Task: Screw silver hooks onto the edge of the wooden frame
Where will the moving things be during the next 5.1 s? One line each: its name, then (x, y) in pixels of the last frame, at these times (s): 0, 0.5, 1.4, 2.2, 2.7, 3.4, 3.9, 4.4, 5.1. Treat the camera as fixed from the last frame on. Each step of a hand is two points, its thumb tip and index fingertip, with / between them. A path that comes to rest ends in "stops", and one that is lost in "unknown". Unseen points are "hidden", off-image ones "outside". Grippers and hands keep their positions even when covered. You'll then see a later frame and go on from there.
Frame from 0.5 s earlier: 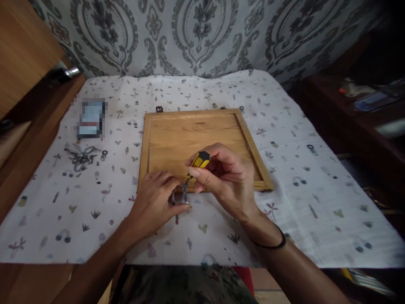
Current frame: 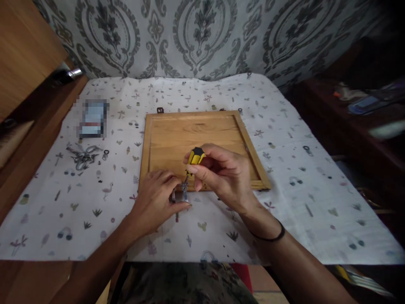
yellow and black screwdriver: (194, 161) (195, 162) (197, 162) (205, 168) (207, 168) (197, 165) (198, 166) (212, 180) (212, 179)
right hand: (181, 170)/(191, 165) (188, 170)/(189, 167) (181, 170)/(199, 165) (189, 171)/(206, 170) (191, 169)/(206, 173) (183, 167)/(196, 173) (184, 167)/(197, 172) (203, 178)/(206, 182) (201, 178)/(204, 182)

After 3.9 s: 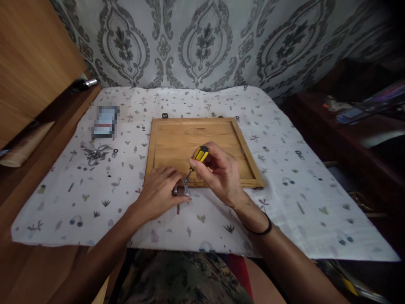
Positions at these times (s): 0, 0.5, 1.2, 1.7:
yellow and black screwdriver: (198, 160) (210, 170) stops
right hand: (187, 160)/(197, 164) (202, 169)/(205, 172) (201, 169)/(203, 171) (203, 173)/(204, 169)

